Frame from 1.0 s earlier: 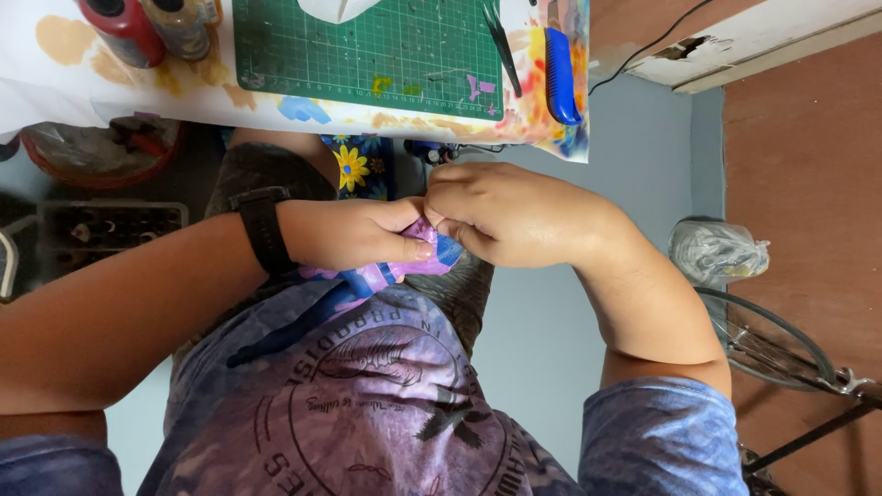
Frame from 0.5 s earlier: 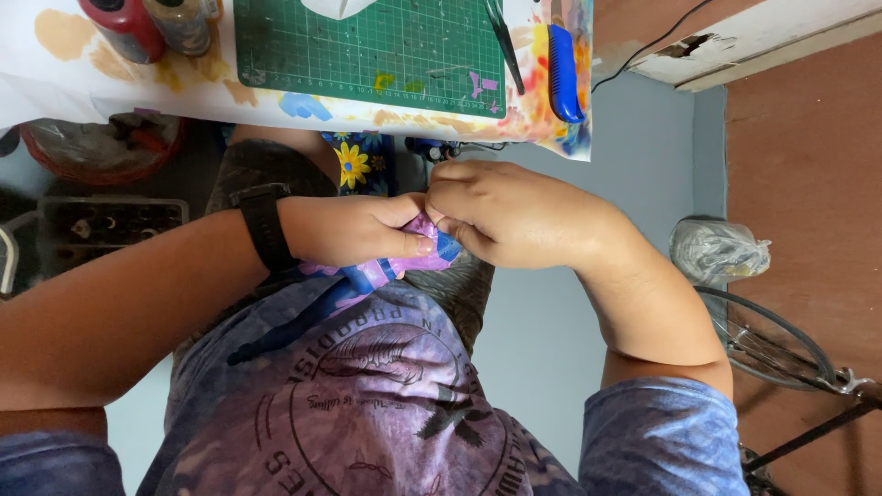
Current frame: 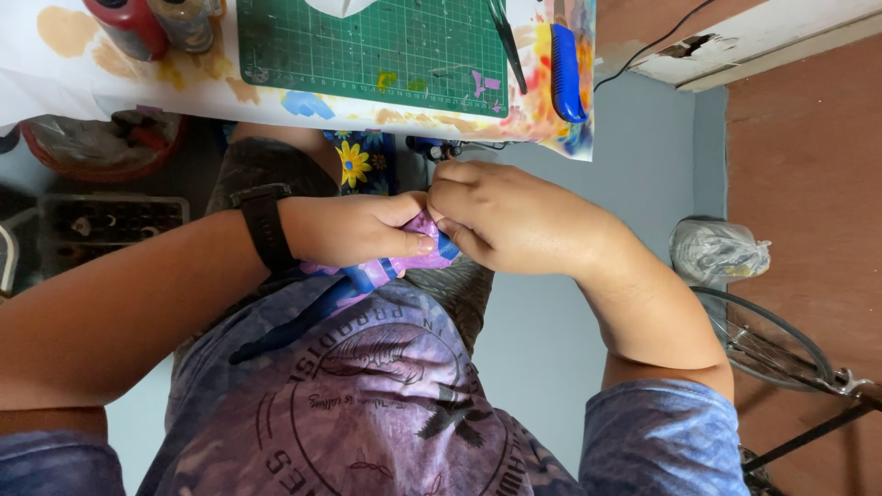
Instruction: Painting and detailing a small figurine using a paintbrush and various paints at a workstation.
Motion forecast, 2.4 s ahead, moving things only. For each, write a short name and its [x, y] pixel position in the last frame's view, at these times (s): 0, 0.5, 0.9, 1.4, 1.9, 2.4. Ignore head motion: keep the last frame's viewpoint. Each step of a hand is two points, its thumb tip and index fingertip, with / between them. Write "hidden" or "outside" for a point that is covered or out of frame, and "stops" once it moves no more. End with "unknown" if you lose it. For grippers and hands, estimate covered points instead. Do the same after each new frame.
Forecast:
blue figurine wrapped in purple masking tape: [383, 263] [385, 266] [389, 262] [388, 263] [391, 255] [407, 246]
left hand: [426, 240]/[444, 213] [425, 240]/[435, 227] [424, 240]/[430, 231] [424, 233]/[420, 230] [409, 226]/[415, 218] [429, 243]/[458, 204]
right hand: [447, 221]/[441, 218] [446, 226]/[452, 217] [438, 218]/[453, 217] [431, 222]/[443, 217] [438, 230]/[431, 222] [515, 204]/[465, 177]

